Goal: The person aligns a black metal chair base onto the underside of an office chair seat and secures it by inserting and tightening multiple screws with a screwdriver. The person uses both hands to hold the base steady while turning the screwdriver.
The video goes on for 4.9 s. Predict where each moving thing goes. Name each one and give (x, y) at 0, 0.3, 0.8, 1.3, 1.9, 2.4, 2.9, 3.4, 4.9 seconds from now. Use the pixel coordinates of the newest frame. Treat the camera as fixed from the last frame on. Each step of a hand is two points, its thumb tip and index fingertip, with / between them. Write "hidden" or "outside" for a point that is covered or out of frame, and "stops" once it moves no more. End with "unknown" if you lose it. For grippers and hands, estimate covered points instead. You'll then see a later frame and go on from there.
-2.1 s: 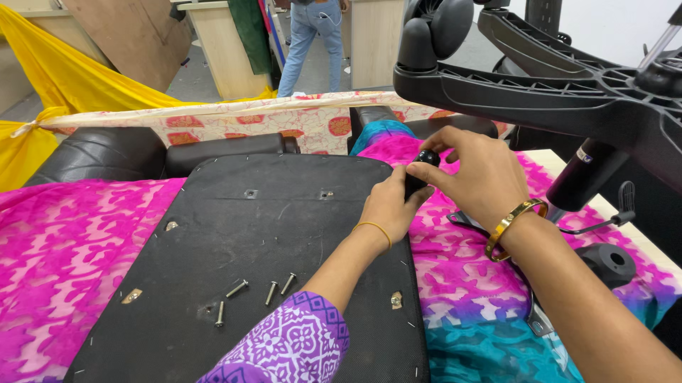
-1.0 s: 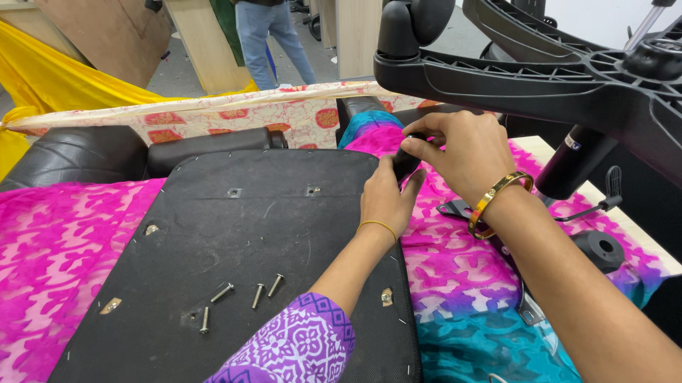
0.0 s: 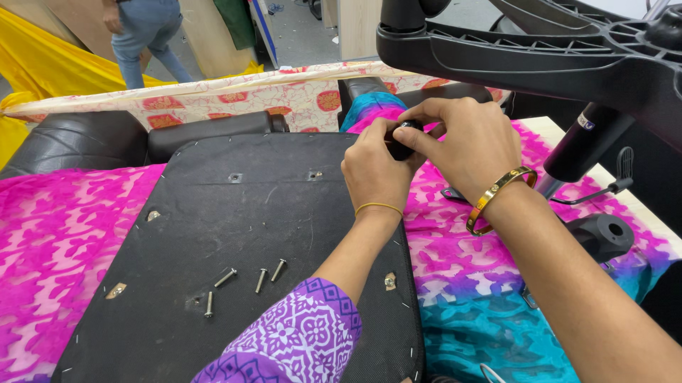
left hand: (422, 141)/(398, 130) (419, 140)/(397, 131) (413, 139)/(391, 129) (415, 142)/(392, 126) (424, 153)/(406, 134) (418, 149)/(403, 140) (420, 151)/(402, 142) (417, 152)/(403, 144) (394, 296)/(390, 262)
right hand: (398, 132)/(408, 120) (394, 132)/(405, 120) (382, 130)/(400, 117) (382, 129)/(403, 114) (391, 122)/(426, 116) (409, 141)/(408, 96) (401, 126)/(407, 100) (398, 129)/(410, 106) (392, 140)/(418, 107)

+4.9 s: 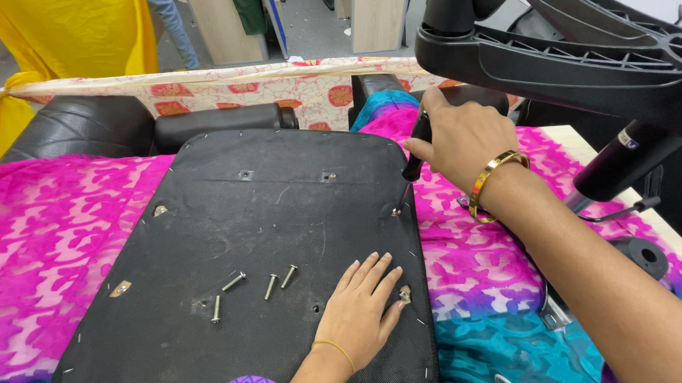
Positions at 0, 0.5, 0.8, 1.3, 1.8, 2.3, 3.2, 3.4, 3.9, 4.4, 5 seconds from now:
black-handled screwdriver: (416, 160) (427, 155) (421, 157) (421, 158) (415, 158) (414, 158) (412, 152) (412, 153) (413, 153) (422, 160) (362, 261)
left hand: (402, 305)/(398, 270) (401, 307)/(397, 271) (400, 306)/(396, 272) (399, 304)/(395, 271) (398, 303)/(395, 271) (398, 304)/(394, 272) (391, 299)/(390, 271) (391, 300)/(390, 271) (391, 301)/(390, 272) (403, 336)/(398, 286) (402, 382)/(394, 318)
right hand: (407, 144)/(437, 111) (423, 135)/(455, 102) (422, 154)/(437, 111) (424, 144)/(447, 95) (410, 143)/(444, 97) (404, 145)/(434, 97) (413, 144)/(422, 103) (417, 142)/(424, 102) (414, 140)/(429, 106) (416, 144)/(456, 109) (369, 293)/(391, 266)

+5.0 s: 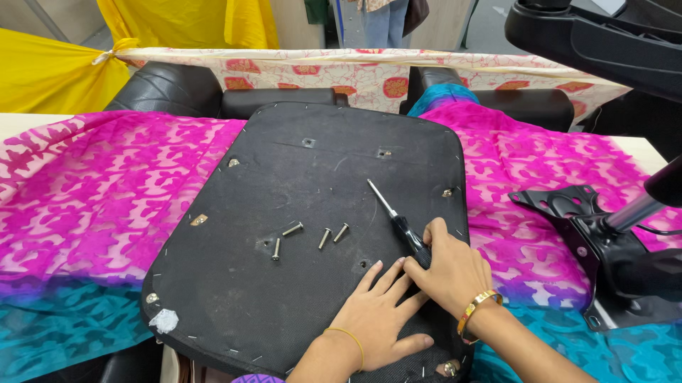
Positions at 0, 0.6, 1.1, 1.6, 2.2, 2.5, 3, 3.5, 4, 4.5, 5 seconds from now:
black-handled screwdriver: (406, 232) (399, 233) (388, 243) (387, 246) (384, 236) (406, 226) (425, 241) stops
silver bolt: (277, 249) (277, 249) (277, 249) (277, 249) (277, 249) hidden hidden hidden hidden hidden (220, 211)
silver bolt: (292, 229) (292, 229) (292, 229) (292, 229) (292, 229) hidden hidden hidden hidden hidden (217, 205)
silver bolt: (324, 238) (324, 238) (324, 238) (324, 238) (324, 238) (324, 238) (324, 238) hidden hidden hidden (224, 199)
silver bolt: (341, 232) (341, 232) (341, 232) (341, 232) (341, 232) (341, 232) (341, 232) hidden hidden hidden (228, 193)
left hand: (433, 343)/(430, 288) (429, 333)/(419, 288) (423, 329)/(414, 291) (412, 332)/(405, 292) (361, 288)/(361, 251) (306, 244)/(296, 204) (313, 257)/(304, 203) (339, 238)/(357, 222) (279, 215)/(290, 198) (226, 193)/(228, 177) (233, 210)/(204, 174)
right hand: (409, 261)/(432, 241) (408, 261)/(433, 245) (407, 266)/(427, 248) (397, 269)/(420, 251) (383, 257)/(403, 234) (392, 248)/(413, 223) (401, 261)/(428, 244) (393, 260)/(419, 244) stops

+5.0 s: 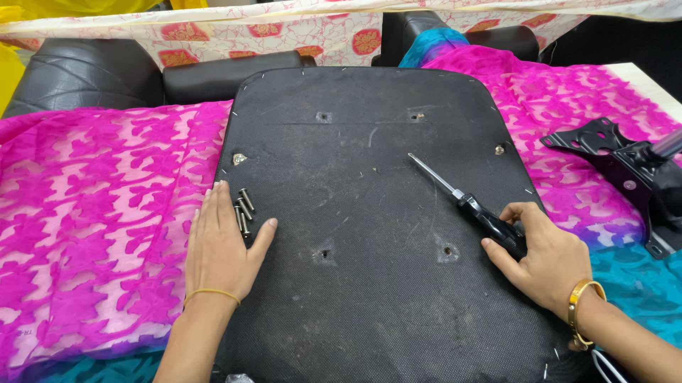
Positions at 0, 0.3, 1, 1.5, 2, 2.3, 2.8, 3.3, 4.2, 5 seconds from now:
black-handled screwdriver: (475, 210) (479, 203) (571, 195) stops
black chair base with gas cylinder and mounting plate: (659, 154) (659, 154) (659, 154) (659, 154) outside outside outside outside (478, 11) outside
silver bolt: (244, 224) (243, 225) (309, 212) stops
silver bolt: (239, 218) (237, 220) (302, 207) stops
silver bolt: (244, 209) (243, 210) (308, 198) stops
silver bolt: (247, 199) (245, 200) (312, 189) stops
left hand: (272, 221)/(218, 181) (275, 227)/(216, 185) (387, 223)/(337, 169) (587, 215)/(537, 146) (533, 227)/(488, 171) (512, 233)/(470, 177) (499, 192)/(452, 189) (519, 206)/(505, 202) (434, 214)/(408, 207) (448, 198)/(444, 204)
right hand: (484, 240)/(510, 219) (489, 234)/(514, 207) outside outside outside outside outside outside outside outside

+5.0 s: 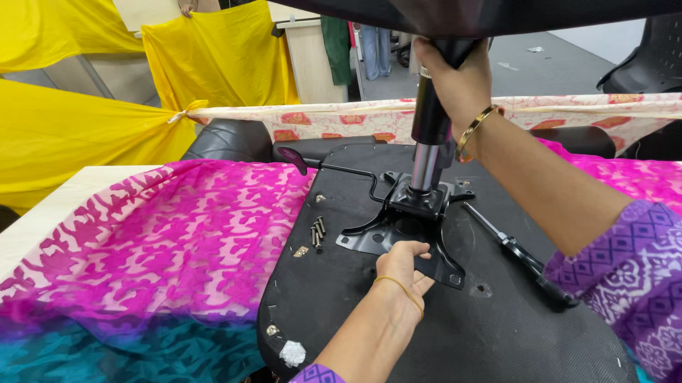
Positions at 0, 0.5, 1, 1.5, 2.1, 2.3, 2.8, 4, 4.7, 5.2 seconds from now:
black chair base with gas cylinder and mounting plate: (433, 117) (458, 97) (465, 121) (470, 123) (467, 141) (459, 144) (481, 133) (458, 151) (452, 146) (451, 145)
left hand: (422, 244)/(423, 250) (401, 234)/(431, 239) (416, 273)/(416, 273) (449, 275)/(435, 280) (446, 256)/(447, 262) (403, 253)/(391, 233) (402, 288)/(374, 229) (396, 296)/(386, 226) (396, 295)/(380, 240) (398, 288)/(388, 244)
right hand: (419, 45)/(452, 26) (453, 21)/(451, 36) (446, 56)/(443, 59) (458, 63)/(444, 59) (450, 88)/(440, 93) (449, 84)/(434, 89) (500, 243)/(543, 215) (491, 310)/(493, 287) (499, 291)/(493, 278) (497, 291)/(494, 279)

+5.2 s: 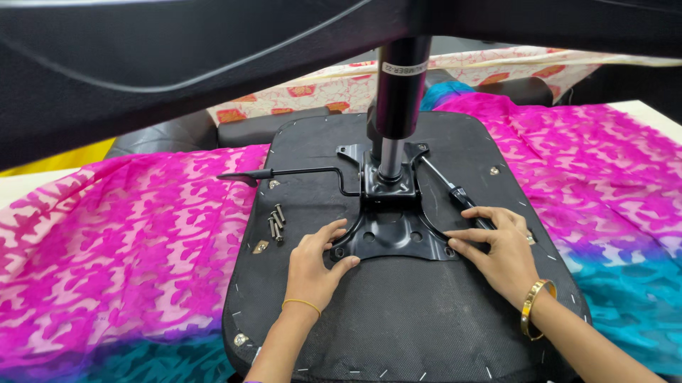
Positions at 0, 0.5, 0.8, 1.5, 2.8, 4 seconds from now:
left hand: (359, 261)/(343, 219) (357, 263)/(337, 217) (358, 265)/(340, 223) (360, 264)/(334, 221) (358, 261)/(343, 235) (351, 263)/(342, 238)

